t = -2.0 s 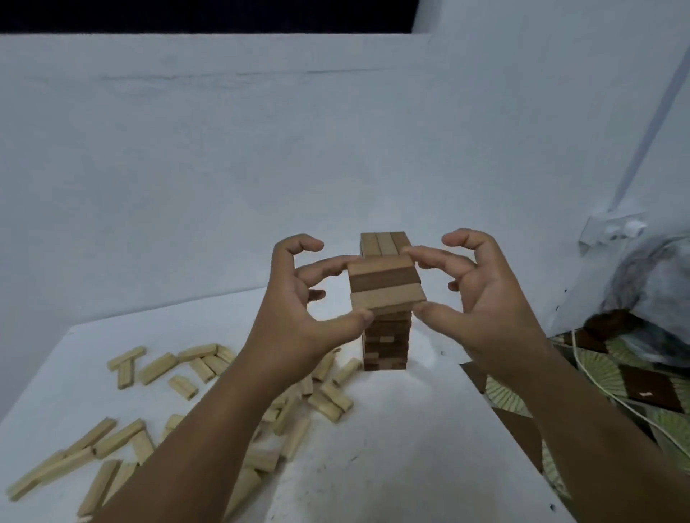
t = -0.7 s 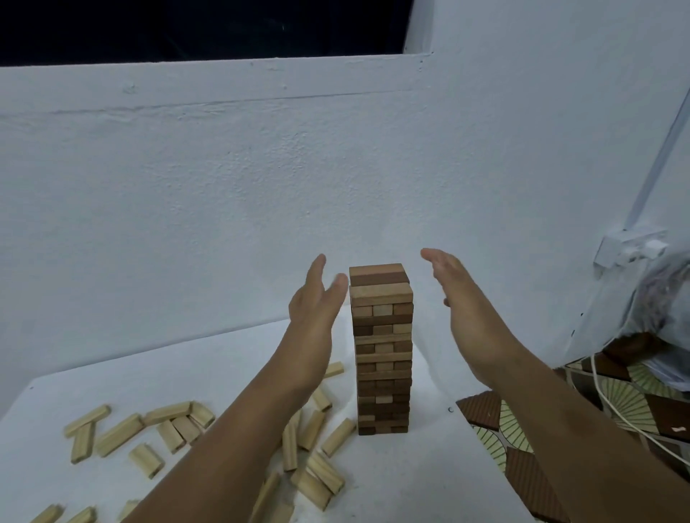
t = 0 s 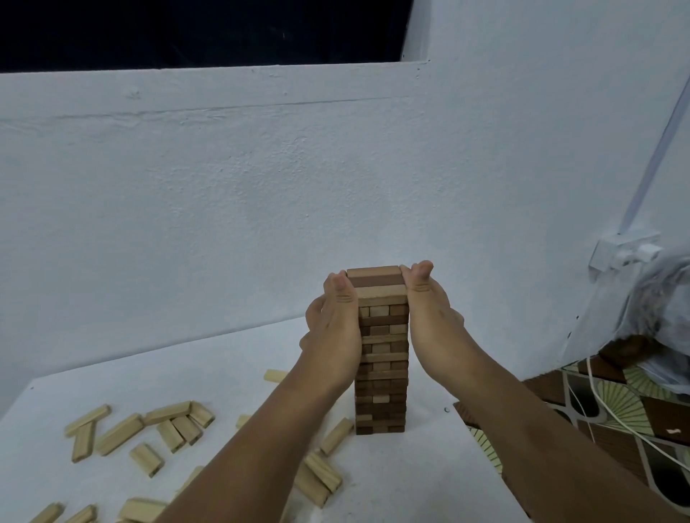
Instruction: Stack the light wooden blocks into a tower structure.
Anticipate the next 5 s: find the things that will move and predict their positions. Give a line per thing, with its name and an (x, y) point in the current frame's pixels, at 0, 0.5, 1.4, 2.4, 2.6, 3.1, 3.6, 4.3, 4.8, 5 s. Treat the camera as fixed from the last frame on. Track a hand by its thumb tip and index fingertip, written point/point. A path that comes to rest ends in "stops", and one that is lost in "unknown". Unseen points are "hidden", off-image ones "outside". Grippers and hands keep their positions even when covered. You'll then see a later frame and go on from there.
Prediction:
pile of light wooden blocks: (189, 434) (189, 434) (188, 507) outside outside (182, 522) (179, 521) outside outside outside
left hand: (343, 272)/(354, 268) (311, 288)/(312, 275) (47, 481)/(60, 450) outside/(28, 506) outside (61, 522)/(88, 499) outside/(84, 503) outside outside outside
right hand: (423, 257)/(398, 265) (410, 261)/(394, 248) (256, 381)/(291, 365) (81, 497)/(102, 461) (105, 502)/(113, 459) (204, 463)/(230, 431) (200, 483)/(222, 443) outside outside outside

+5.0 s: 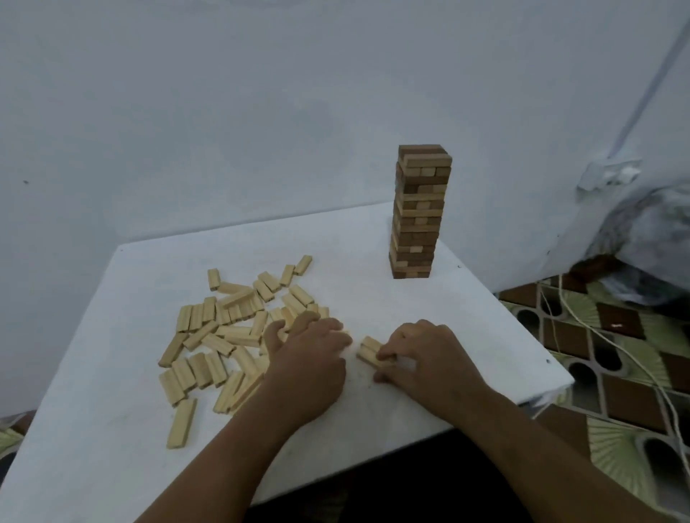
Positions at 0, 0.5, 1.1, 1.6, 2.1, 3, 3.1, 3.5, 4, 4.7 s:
row of three light wooden blocks: (372, 352) (394, 340) (414, 336) (419, 332) (421, 327) stops
left hand: (336, 355)/(352, 341) (350, 348)/(364, 362) (397, 341)/(405, 344) (405, 345)/(412, 342) (410, 344)/(416, 344) (410, 340)/(418, 341) (408, 338)/(417, 340) (408, 335)/(417, 336) (410, 333)/(415, 326) (281, 409)/(283, 395)
right hand: (370, 365)/(375, 356) (391, 355)/(399, 337) (426, 342)/(421, 343) (431, 340)/(423, 347) (434, 344)/(426, 342) (436, 324)/(433, 336) (440, 331)/(437, 333) (441, 334)/(444, 332) (430, 327)/(429, 319) (321, 400)/(311, 371)

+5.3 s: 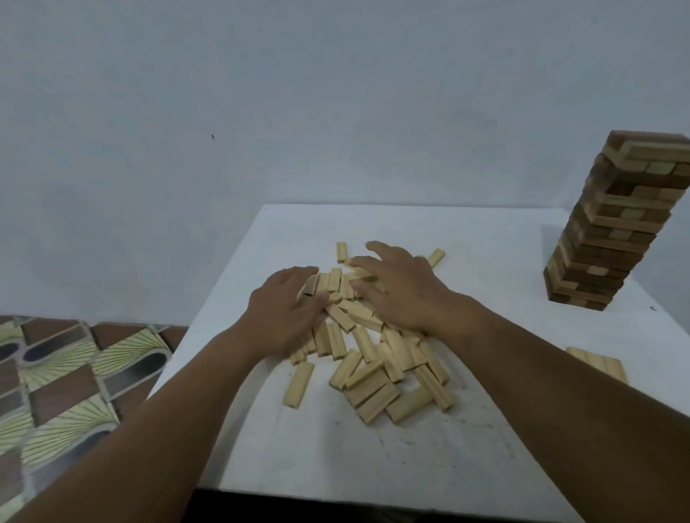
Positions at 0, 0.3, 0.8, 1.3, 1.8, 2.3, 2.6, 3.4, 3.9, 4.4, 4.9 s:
pile of light wooden blocks: (361, 329) (361, 333) (379, 333) (391, 356) (393, 347) stops
row of three light wooden blocks: hidden hidden hidden hidden hidden (542, 422) (535, 412) (527, 405) stops
left hand: (325, 288)/(318, 268) (333, 276)/(333, 271) (355, 272)/(360, 288) (362, 293)/(370, 292) (467, 437)/(470, 434) (518, 403)/(531, 406) (519, 429)/(532, 435) (522, 433)/(525, 423) (536, 436)/(528, 427) (529, 442)/(533, 418) (522, 431)/(520, 393)
right hand: (354, 280)/(350, 258) (332, 257)/(330, 254) (396, 274)/(392, 273) (454, 303)/(446, 298) (518, 422)/(499, 401) (573, 438)/(547, 415) (561, 427)/(531, 409) (573, 406)/(539, 379) (577, 407)/(560, 392) (578, 428)/(548, 422) (559, 427)/(536, 421)

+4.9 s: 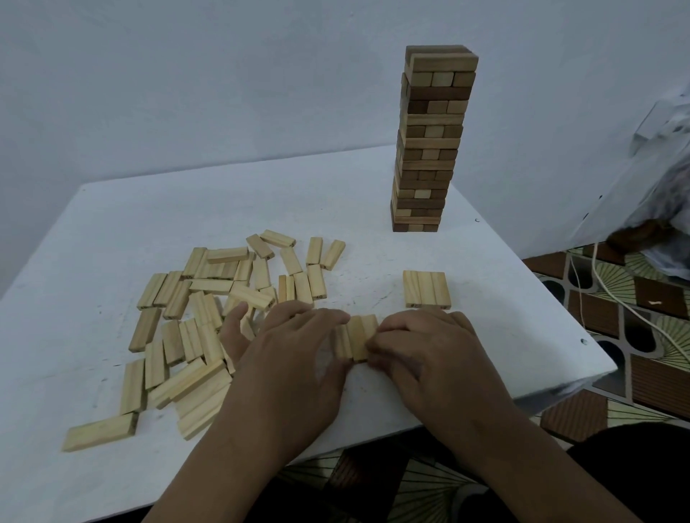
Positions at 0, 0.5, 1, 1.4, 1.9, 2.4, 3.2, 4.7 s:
row of three light wooden blocks: (356, 336) (358, 335) (357, 336) (362, 337) (376, 352) (374, 351) (434, 274) (429, 282)
left hand: (348, 363)/(350, 328) (349, 362)/(355, 338) (297, 353)/(350, 345) (326, 363)/(355, 362) (360, 381)/(367, 374) (358, 387)/(373, 376) (414, 287)/(420, 258) (406, 295)/(405, 258)
right hand: (380, 349)/(368, 349) (374, 349)/(366, 349) (332, 368)/(368, 360) (353, 372)/(370, 356) (387, 383)/(381, 334) (393, 381)/(390, 327) (444, 295)/(462, 257) (442, 302)/(446, 260)

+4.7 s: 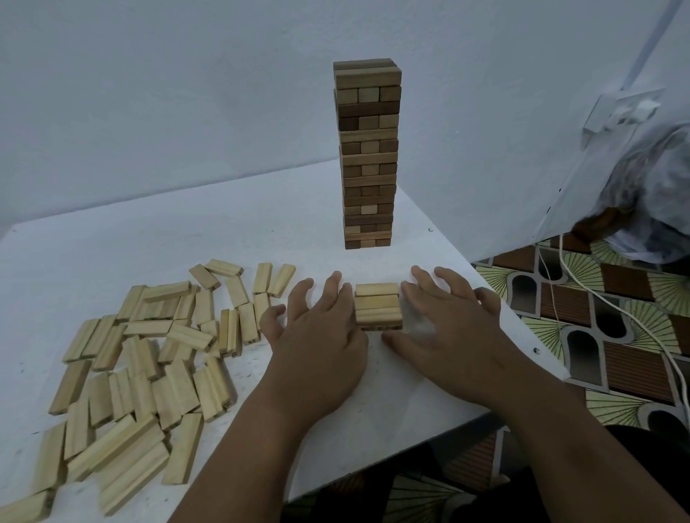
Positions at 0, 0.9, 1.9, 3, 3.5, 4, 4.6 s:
row of three light wooden blocks: hidden hidden hidden (203, 405) (257, 397) (323, 401) (321, 385)
left hand: (351, 320)/(353, 278) (349, 312)/(353, 277) (341, 305)/(350, 275) (174, 447)/(190, 432) (200, 436)/(244, 401) (299, 436)/(310, 360) (324, 425)/(305, 314)
right hand: (388, 325)/(395, 276) (394, 315)/(391, 281) (396, 305)/(398, 266) (245, 416)/(238, 384) (286, 406)/(285, 397) (344, 471)/(327, 385) (335, 428)/(317, 346)

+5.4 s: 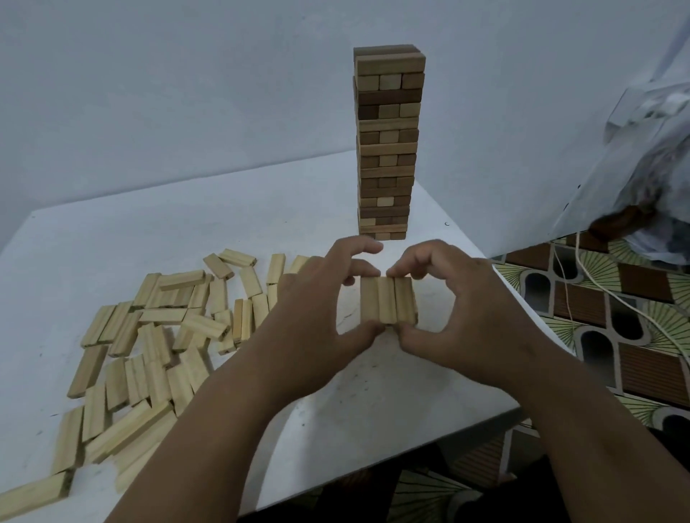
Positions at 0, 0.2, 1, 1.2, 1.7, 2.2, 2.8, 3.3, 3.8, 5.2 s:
row of three light wooden blocks: (388, 301) (393, 287) (394, 288) stops
row of three light wooden blocks: hidden hidden hidden hidden hidden (254, 314) (293, 336) (346, 361) (338, 375) (340, 378)
left hand: (389, 326)/(381, 248) (386, 303)/(389, 237) (388, 303)/(384, 230) (389, 304)/(381, 231) (387, 305)/(364, 214) (264, 326)/(269, 285) (261, 362)/(272, 347) (292, 377)/(326, 355) (308, 381)/(327, 374) (315, 389)/(327, 386)
right hand: (390, 333)/(391, 274) (390, 314)/(396, 262) (395, 315)/(397, 255) (393, 315)/(398, 253) (397, 312)/(398, 253) (293, 339)/(281, 294) (305, 376)/(306, 360) (358, 394)/(348, 390) (341, 396)/(344, 397) (325, 419)/(346, 383)

